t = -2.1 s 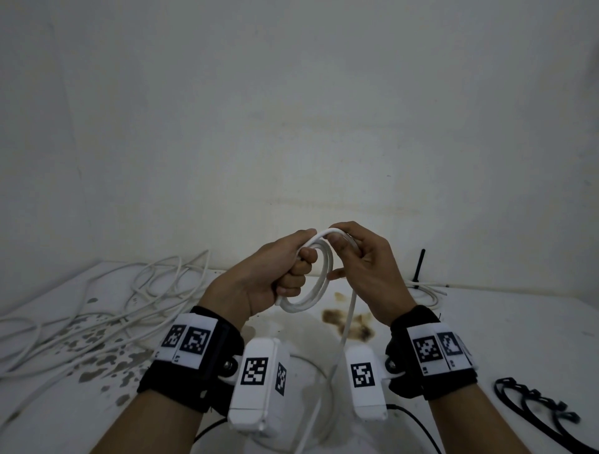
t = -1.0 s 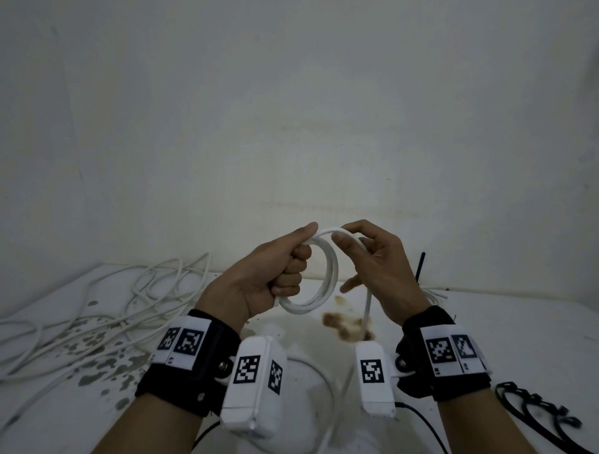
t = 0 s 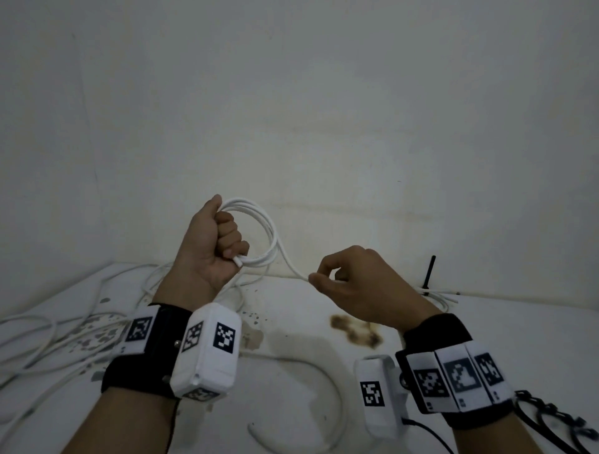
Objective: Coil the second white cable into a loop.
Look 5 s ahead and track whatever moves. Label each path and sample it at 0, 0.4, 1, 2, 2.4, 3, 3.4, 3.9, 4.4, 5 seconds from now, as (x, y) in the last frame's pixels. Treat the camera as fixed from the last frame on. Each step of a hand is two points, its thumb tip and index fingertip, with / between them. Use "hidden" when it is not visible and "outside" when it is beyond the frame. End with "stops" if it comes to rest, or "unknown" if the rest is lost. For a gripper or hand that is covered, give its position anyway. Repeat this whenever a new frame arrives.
white cable (second): (251, 232) (302, 262) (319, 293) (290, 258) (300, 260) (308, 267) (278, 258) (279, 248) (277, 246) (289, 252)
left hand: (220, 198)/(212, 224) (301, 216)/(305, 248) (329, 242)/(318, 278) (277, 214)/(252, 240) (286, 213)/(263, 243) (303, 218)/(280, 248) (273, 211)/(264, 240) (257, 216)/(251, 237) (258, 213)/(282, 224) (277, 214)/(298, 230)
right hand: (312, 271)/(326, 291) (299, 295)/(297, 302) (312, 277)/(349, 265) (344, 237)/(339, 237) (334, 247)/(325, 246) (298, 289)/(313, 271) (299, 298)/(308, 314) (281, 279)/(319, 300) (288, 267)/(292, 266) (292, 250)/(319, 291)

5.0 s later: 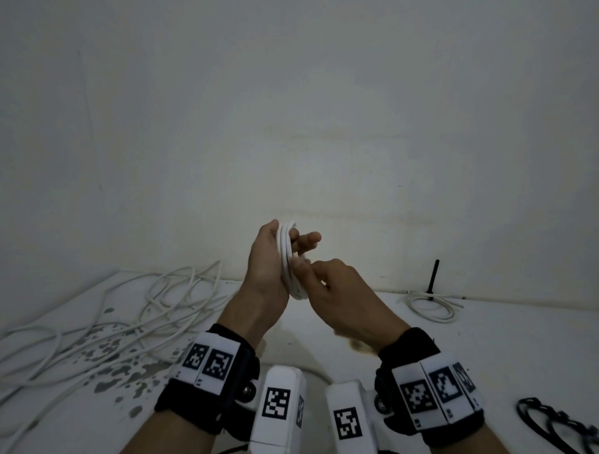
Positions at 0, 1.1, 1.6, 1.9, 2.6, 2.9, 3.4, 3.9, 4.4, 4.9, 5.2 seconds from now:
white cable (second): (289, 259) (324, 281) (321, 280) (319, 282) (333, 308) (332, 308) (332, 301) (336, 290) (328, 288) (331, 294) (334, 300)
left hand: (277, 221)/(298, 237) (323, 233)/(328, 286) (304, 223)/(296, 262) (305, 221)/(298, 259) (328, 236)/(322, 278) (315, 237)/(325, 272) (323, 235)/(326, 278) (312, 240)/(338, 268) (318, 240)/(331, 267) (325, 246)/(336, 275) (325, 254)/(334, 279)
right hand: (292, 257)/(320, 298) (313, 258)/(310, 273) (346, 224)/(348, 250) (336, 231)/(341, 267) (343, 241)/(328, 272) (317, 258)/(317, 268) (331, 249)/(327, 263) (348, 249)/(340, 255) (344, 247)/(334, 255) (340, 262)/(331, 264) (339, 264)/(334, 277)

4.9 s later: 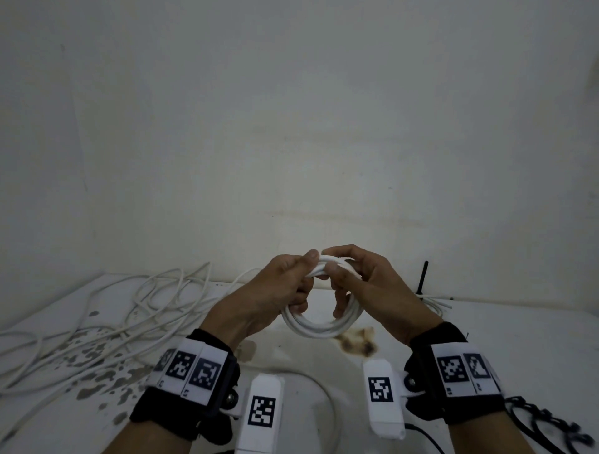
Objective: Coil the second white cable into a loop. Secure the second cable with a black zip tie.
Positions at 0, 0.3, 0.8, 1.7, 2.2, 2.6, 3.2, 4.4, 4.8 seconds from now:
white cable (second): (322, 297) (325, 303) (317, 310) (330, 309) (368, 337) (454, 363) (485, 383) (493, 389) (491, 396)
left hand: (316, 248)/(327, 278) (316, 256)/(324, 281) (317, 260)/(305, 289) (327, 260)/(316, 289) (368, 286)/(359, 313) (449, 309)/(447, 337) (477, 327)/(477, 355) (483, 330)/(486, 361) (483, 337)/(486, 368)
right hand: (330, 264)/(322, 266) (329, 266)/(325, 280) (318, 271)/(313, 283) (336, 272)/(328, 283) (395, 285)/(384, 294) (541, 395)/(561, 414) (543, 422)/(569, 425) (552, 392)/(571, 399) (558, 393)/(558, 395)

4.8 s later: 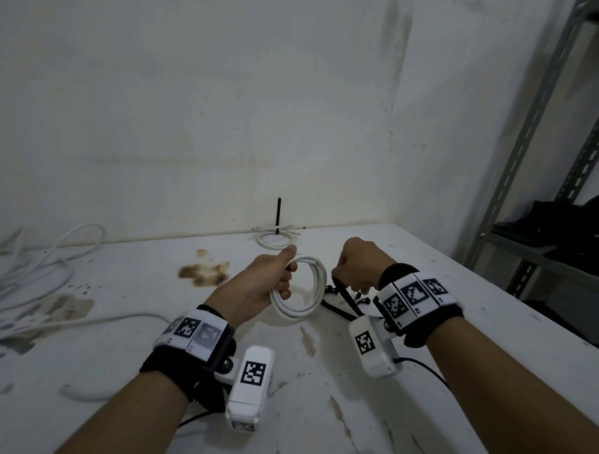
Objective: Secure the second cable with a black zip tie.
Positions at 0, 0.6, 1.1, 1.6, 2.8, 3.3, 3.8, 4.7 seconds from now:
white cable (second): (299, 287) (299, 288) (269, 268) (142, 241) (128, 230) (129, 227) (128, 233) (113, 230)
black zip tie: (345, 295) (349, 286) (299, 248) (135, 211) (120, 191) (153, 203) (152, 207) (136, 221)
left hand: (295, 247)/(295, 269) (296, 247)/(297, 269) (267, 227)/(268, 252) (130, 189)/(143, 217) (114, 186)/(129, 202) (135, 200)/(153, 208) (133, 201)/(150, 211) (133, 192)/(145, 209)
right hand: (343, 275)/(345, 277) (343, 262)/(348, 273) (307, 240)/(294, 242) (131, 229)/(126, 218) (111, 189)/(114, 189) (153, 181)/(143, 168) (151, 189)/(143, 176) (130, 191)/(132, 200)

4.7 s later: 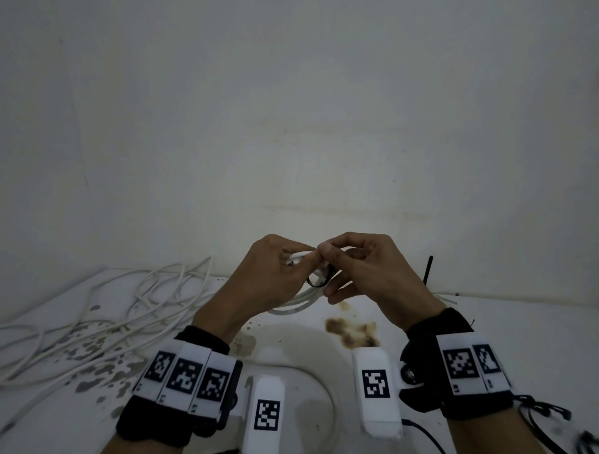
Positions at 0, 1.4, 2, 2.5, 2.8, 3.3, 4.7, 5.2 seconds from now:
white cable (second): (299, 283) (277, 268) (294, 274) (302, 277) (306, 272) (305, 280) (325, 264) (386, 300)
black zip tie: (320, 276) (283, 247) (313, 247) (324, 254) (324, 248) (320, 257) (320, 226) (383, 270)
left hand: (322, 247)/(328, 264) (276, 226)/(292, 235) (309, 233)/(323, 237) (324, 255)/(332, 244) (320, 254)/(327, 236) (298, 246)/(323, 247) (300, 255)/(310, 259) (358, 303)/(365, 304)
right hand: (322, 247)/(319, 255) (285, 263)/(293, 276) (320, 255)/(327, 262) (326, 248)/(343, 266) (326, 239)/(343, 267) (326, 257)/(333, 265) (348, 269)/(346, 264) (403, 306)/(402, 310)

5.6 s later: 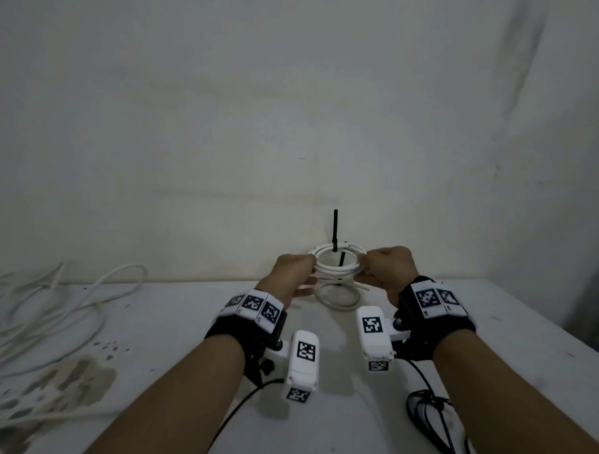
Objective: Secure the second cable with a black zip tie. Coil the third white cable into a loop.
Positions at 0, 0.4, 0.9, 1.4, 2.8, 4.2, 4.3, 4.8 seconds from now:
white cable (second): (337, 259) (342, 285) (343, 285) (339, 291) hidden hidden hidden hidden
black zip tie: (335, 231) (344, 259) (344, 260) hidden hidden hidden hidden hidden
white cable (third): (84, 414) (84, 414) (84, 414) hidden outside (179, 288) (204, 286) (223, 241)
left hand: (313, 262)/(318, 265) (319, 282)/(317, 289) (321, 275)/(309, 291) (265, 263)/(263, 270) outside (166, 269)/(179, 297) (188, 277)/(200, 308) (206, 263)/(159, 305)
right hand: (356, 264)/(359, 267) (355, 291)/(364, 291) (351, 286)/(368, 294) (322, 259)/(331, 280) outside (103, 299)/(111, 335) (162, 280)/(178, 306) (220, 209)/(234, 229)

